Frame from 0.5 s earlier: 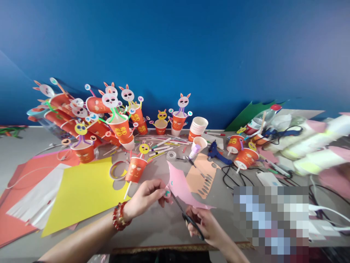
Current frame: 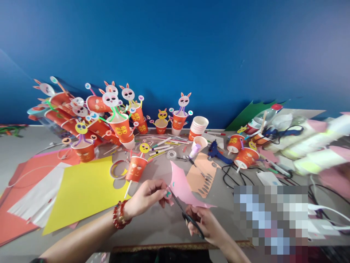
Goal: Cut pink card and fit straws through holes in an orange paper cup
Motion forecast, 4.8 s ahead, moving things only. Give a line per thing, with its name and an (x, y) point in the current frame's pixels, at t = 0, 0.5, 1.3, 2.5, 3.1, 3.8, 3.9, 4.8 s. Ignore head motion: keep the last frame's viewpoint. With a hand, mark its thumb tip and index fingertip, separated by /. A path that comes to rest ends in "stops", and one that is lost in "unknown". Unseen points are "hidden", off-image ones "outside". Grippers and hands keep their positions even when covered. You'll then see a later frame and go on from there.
right hand: (185, 225)/(189, 223) (186, 224)/(190, 222) (186, 223)/(191, 222) (184, 223)/(189, 218) (185, 223)/(188, 219) (182, 219)/(188, 220) (182, 218)/(189, 220) (186, 223)/(190, 220)

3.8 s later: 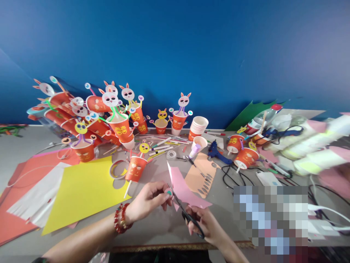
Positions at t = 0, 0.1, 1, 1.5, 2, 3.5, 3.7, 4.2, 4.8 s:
right hand: (182, 219)/(188, 220) (182, 218)/(189, 220) (186, 223)/(189, 220) (187, 224)/(191, 221) (185, 220)/(190, 218) (185, 224)/(194, 219) (184, 222)/(194, 219) (184, 217)/(193, 219) (192, 230)/(189, 224)

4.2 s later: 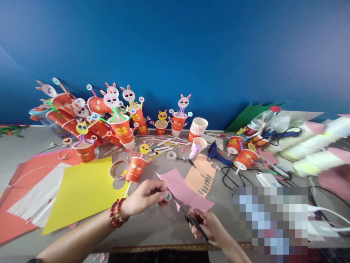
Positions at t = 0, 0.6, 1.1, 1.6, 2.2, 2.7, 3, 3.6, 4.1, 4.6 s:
black-handled scissors: (188, 218) (186, 219) (194, 195) (173, 185) (170, 185) (173, 186) (175, 185) (176, 187) (178, 187) (183, 190)
pink card sheet: (183, 191) (183, 192) (175, 182) stops
small round pink cutout with teal heart: (168, 197) (165, 194) (165, 191) (166, 187) (162, 193) (166, 188) (167, 191) (166, 191) (166, 190) (165, 188)
left hand: (171, 194)/(167, 202) (165, 191)/(163, 199) (166, 189)/(164, 197) (164, 185)/(164, 193) (162, 186)/(161, 192) (165, 186)/(163, 193) (168, 193)/(166, 198) (167, 192)/(166, 197) (165, 189)/(164, 195) (165, 188)/(162, 194)
right hand: (183, 217)/(193, 219) (191, 230)/(188, 224) (192, 214)/(188, 210) (164, 192)/(171, 186) (166, 193)/(169, 187) (164, 193)/(172, 187) (165, 191)/(172, 186) (165, 193)/(173, 188) (169, 190)/(174, 188) (181, 194)/(189, 200)

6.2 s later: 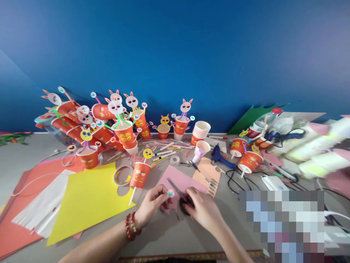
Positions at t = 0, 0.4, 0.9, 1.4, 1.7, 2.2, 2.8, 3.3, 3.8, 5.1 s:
black-handled scissors: (180, 195) (179, 193) (179, 193) (179, 193) (179, 193) (179, 193) (179, 193) (182, 196) (181, 196) (211, 193)
pink card sheet: (180, 187) (180, 187) (180, 187) (180, 187) (180, 187) (180, 187) (180, 187) (180, 187) (180, 187) (185, 199)
left hand: (171, 192)/(168, 198) (171, 192)/(168, 199) (172, 195)/(169, 200) (171, 193)/(169, 199) (170, 192)/(171, 190) (163, 205)/(168, 198) (166, 193)/(165, 198) (173, 161)/(172, 158) unknown
right hand: (187, 203)/(187, 199) (176, 195)/(177, 199) (174, 195)/(178, 200) (175, 194)/(179, 200) (176, 194)/(179, 198) (178, 197)/(178, 201) (176, 194)/(175, 196) (188, 204)/(189, 203) (189, 203)/(189, 202) (206, 202)/(208, 195)

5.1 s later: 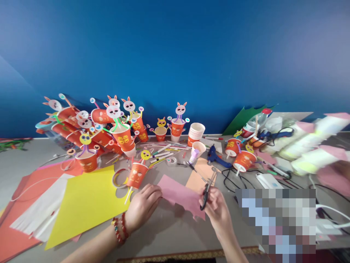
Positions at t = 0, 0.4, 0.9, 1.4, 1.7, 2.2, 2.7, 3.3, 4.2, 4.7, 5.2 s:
black-handled scissors: (207, 191) (206, 185) (200, 179) (201, 205) (180, 217) (177, 203) (172, 202) (173, 204) (173, 205) (174, 206) (175, 208)
pink card sheet: (181, 197) (180, 188) (170, 188) (156, 163) (154, 162) (156, 164) (149, 163) stops
left hand: (159, 197)/(164, 196) (155, 200)/(163, 194) (157, 195)/(163, 192) (154, 183)/(156, 191) (156, 184)/(163, 193) (163, 190)/(165, 189) (160, 187)/(162, 186) (161, 186)/(162, 182) (161, 186)/(162, 183) (162, 187)/(163, 188) (163, 188)/(165, 183)
right hand: (201, 200)/(204, 194) (197, 189)/(205, 181) (192, 179)/(194, 174) (195, 210)/(198, 211) (178, 227)/(180, 233) (174, 209)/(173, 214) (170, 208)/(170, 216) (169, 208)/(172, 217) (170, 208)/(171, 217) (172, 209)/(174, 218) (173, 213)/(175, 221)

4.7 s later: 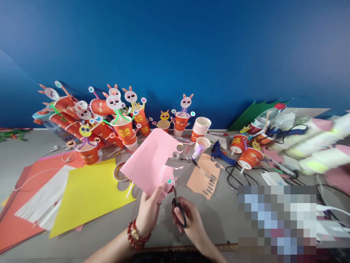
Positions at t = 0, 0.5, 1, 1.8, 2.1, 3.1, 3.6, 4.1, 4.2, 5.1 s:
black-handled scissors: (177, 202) (178, 204) (178, 206) (181, 207) (183, 209) (187, 209) (189, 210) (191, 214) (188, 214) (188, 214)
pink card sheet: (151, 160) (152, 160) (154, 160) (157, 160) (159, 160) (167, 161) (172, 162) (189, 167) (191, 169) (188, 173)
left hand: (165, 183)/(165, 184) (165, 185)/(168, 179) (164, 185)/(168, 181) (165, 186)/(169, 184) (164, 187)/(170, 185) (166, 187)/(171, 187) (166, 189)/(170, 188) (165, 184)/(165, 193) (167, 186)/(166, 195) (169, 190)/(166, 198)
right hand: (174, 206)/(176, 214) (176, 210)/(177, 216) (177, 213)/(179, 220) (180, 216)/(183, 222) (180, 217)/(192, 222) (183, 218)/(195, 223) (187, 220)/(197, 224) (188, 225)/(198, 229) (186, 225)/(196, 230) (187, 225)/(194, 230)

